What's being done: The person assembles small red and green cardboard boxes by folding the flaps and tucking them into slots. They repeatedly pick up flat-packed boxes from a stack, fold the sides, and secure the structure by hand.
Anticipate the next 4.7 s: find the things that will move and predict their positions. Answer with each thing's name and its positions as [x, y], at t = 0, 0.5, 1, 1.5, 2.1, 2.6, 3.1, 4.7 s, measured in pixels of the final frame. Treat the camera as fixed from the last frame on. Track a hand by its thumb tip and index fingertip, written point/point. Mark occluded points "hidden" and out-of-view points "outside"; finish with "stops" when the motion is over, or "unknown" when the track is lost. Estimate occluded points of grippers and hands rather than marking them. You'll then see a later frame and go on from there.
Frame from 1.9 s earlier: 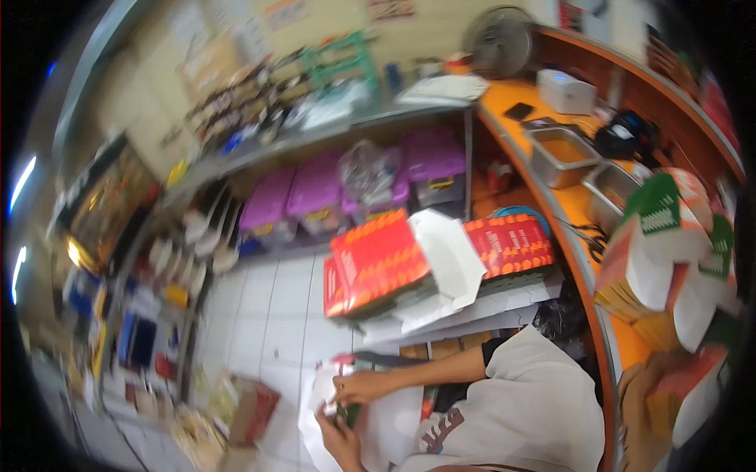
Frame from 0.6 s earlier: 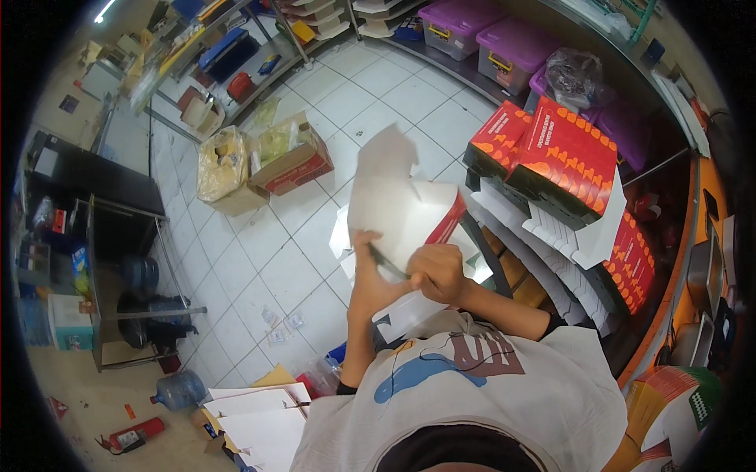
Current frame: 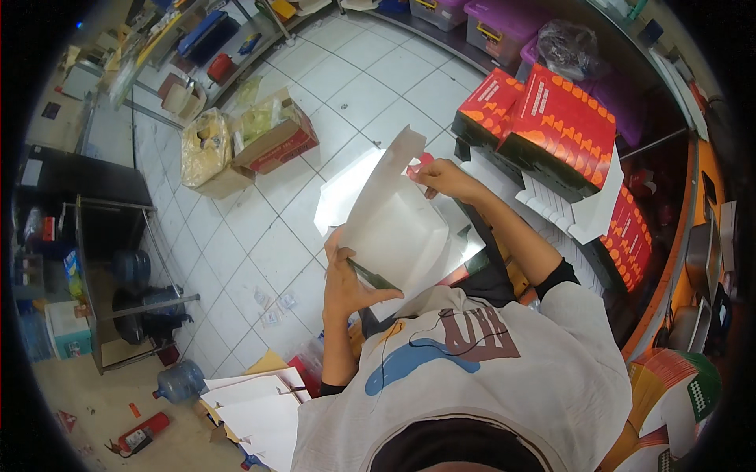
red and green cardboard box: [390, 227] [381, 224] [391, 216] [611, 219] [671, 203] [616, 192] [616, 186] [599, 183]
left hand: [399, 296]/[352, 246] [394, 291]/[344, 246] [293, 231]/[316, 215] [481, 183]/[452, 75] [672, 189]/[665, 124] [580, 152]/[582, 118] unknown
right hand: [411, 174]/[415, 186] [408, 204]/[412, 205] [439, 250]/[430, 198] [582, 297]/[615, 264] [624, 259]/[657, 237] [582, 213]/[607, 216] [594, 206]/[593, 201] [570, 194]/[559, 187]

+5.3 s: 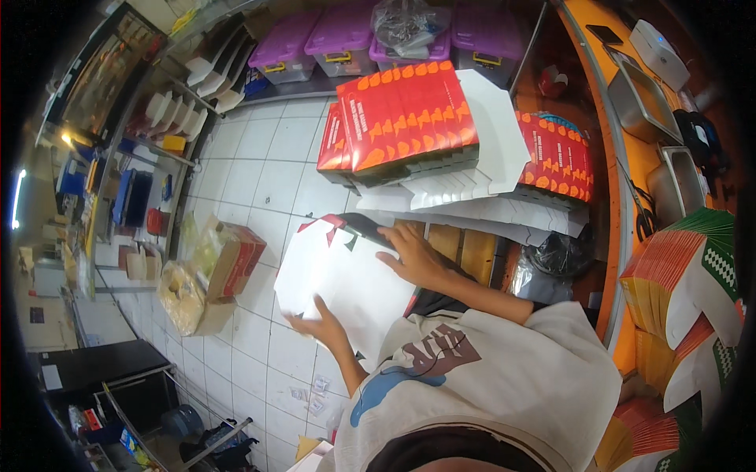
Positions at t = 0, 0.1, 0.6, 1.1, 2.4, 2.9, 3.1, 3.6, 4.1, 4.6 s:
red and green cardboard box: [345, 283] [350, 290] [345, 288] [348, 290] [254, 306] [267, 291] [280, 291] [263, 288] [281, 271] [257, 278]
left hand: [316, 299]/[285, 310] [334, 332]/[310, 349] [366, 330]/[334, 319] [375, 314]/[353, 299] [243, 308]/[239, 290] [239, 311]/[261, 283] [226, 314]/[245, 307] [276, 291]/[288, 294] [321, 310]/[289, 288] [257, 305]/[263, 296]
right hand: [381, 256]/[387, 231] [376, 262]/[385, 232] [371, 282]/[363, 270] [373, 290]/[359, 275] [324, 320]/[283, 308] [322, 298]/[300, 308] [338, 287]/[329, 293] [307, 298]/[301, 295] [317, 222]/[314, 229] [328, 268]/[330, 266]

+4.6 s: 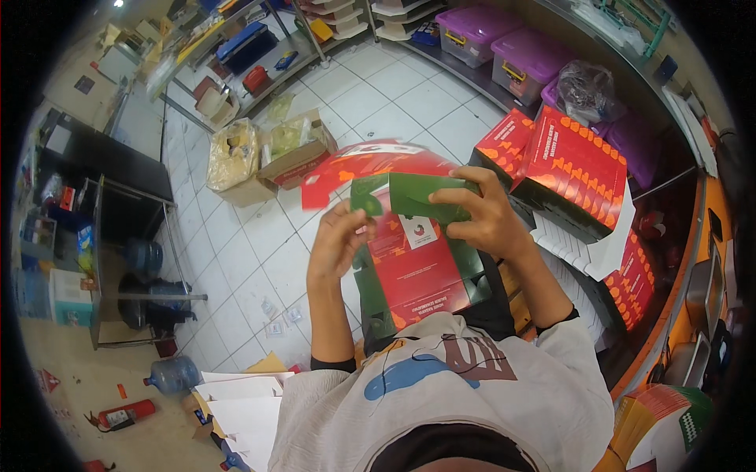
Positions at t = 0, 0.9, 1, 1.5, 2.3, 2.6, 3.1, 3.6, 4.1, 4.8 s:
red and green cardboard box: [390, 189] [385, 232] [385, 236] [376, 245] [379, 222] [377, 229] [388, 229] [398, 228] [394, 225] [390, 234]
left hand: [354, 210]/[364, 207] [412, 246]/[407, 221] [413, 252]/[407, 230] [405, 249]/[399, 236] [376, 227]/[376, 226] [365, 229]/[371, 226] [374, 232]/[381, 233] [386, 235]/[399, 229] [394, 216]/[402, 216] [399, 266]/[396, 267]
right hand: [450, 229]/[457, 230] [406, 235]/[401, 209] [408, 240]/[405, 218] [410, 247]/[407, 237] [401, 281]/[396, 248] [403, 291]/[391, 250] [413, 267]/[408, 255] [421, 255]/[418, 245] [428, 233]/[421, 208] [438, 207]/[439, 183]

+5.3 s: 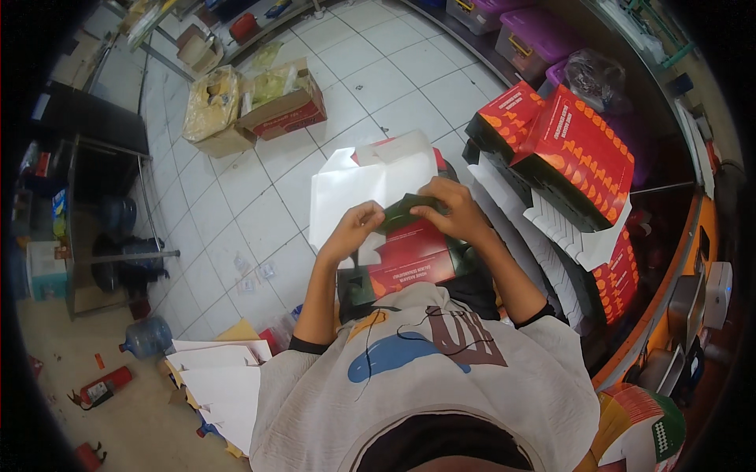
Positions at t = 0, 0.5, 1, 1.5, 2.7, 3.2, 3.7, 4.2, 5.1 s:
red and green cardboard box: [376, 191] [368, 192] [348, 203] [356, 192] [375, 212] [382, 212] [363, 204] [460, 171] [614, 216]
left hand: [384, 213]/[385, 221] [391, 206]/[387, 211] [380, 200]/[382, 184] [335, 207]/[327, 191] [362, 278]/[337, 244] [365, 278]/[349, 239] [348, 271]/[310, 227] [274, 186]/[303, 130] [598, 195]/[607, 157]
right hand: [415, 208]/[420, 194] [410, 206]/[405, 195] [405, 209]/[413, 201] [396, 204]/[422, 206] [402, 165]/[396, 169] [410, 168]/[405, 179] [414, 192]/[412, 183] [482, 291]/[511, 223] [586, 230]/[604, 234]

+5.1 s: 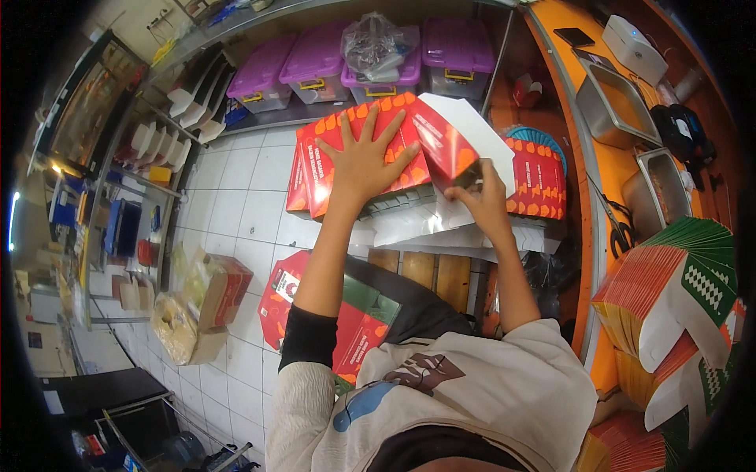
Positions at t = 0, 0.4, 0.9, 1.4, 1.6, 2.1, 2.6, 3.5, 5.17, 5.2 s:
red and green cardboard box: [458, 144] [461, 143] [456, 145] [454, 144] [453, 145] [448, 150] [448, 144] [458, 169] stops
red and green cardboard box: [343, 316] [343, 316] [343, 316] [343, 316] [343, 316] [343, 316] [343, 316] [343, 316] [236, 355] [236, 354]
right hand: [446, 187]/[469, 166] [448, 185]/[456, 176] [443, 179]/[448, 172] [452, 165]/[457, 161] [440, 170]/[444, 163] [432, 181]/[424, 173] [452, 169]/[439, 162] [463, 193]/[459, 186] [285, 346]/[258, 336] [284, 346]/[255, 338]

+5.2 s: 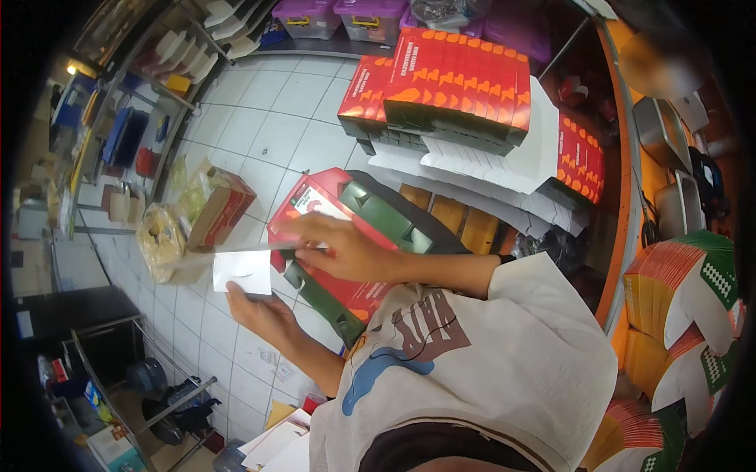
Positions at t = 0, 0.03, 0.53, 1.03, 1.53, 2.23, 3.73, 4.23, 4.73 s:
red and green cardboard box: [242, 265] [241, 264] [238, 261] [254, 266] [257, 295] [258, 263] [267, 253] [263, 240] [241, 249]
left hand: [230, 283]/[236, 267] [227, 282]/[233, 268] [231, 271]/[239, 259] [192, 305]/[214, 274] [249, 311]/[262, 320] [306, 296]/[304, 291] [260, 296]/[242, 294] [325, 288]/[259, 291] [320, 324]/[242, 327]
right hand: [309, 259]/[285, 238] [307, 260]/[279, 242] [281, 280]/[259, 282] [297, 274]/[282, 290] [296, 305]/[293, 300] [269, 249]/[249, 224] [290, 266]/[303, 258] [295, 325]/[308, 310] [348, 243]/[306, 179]

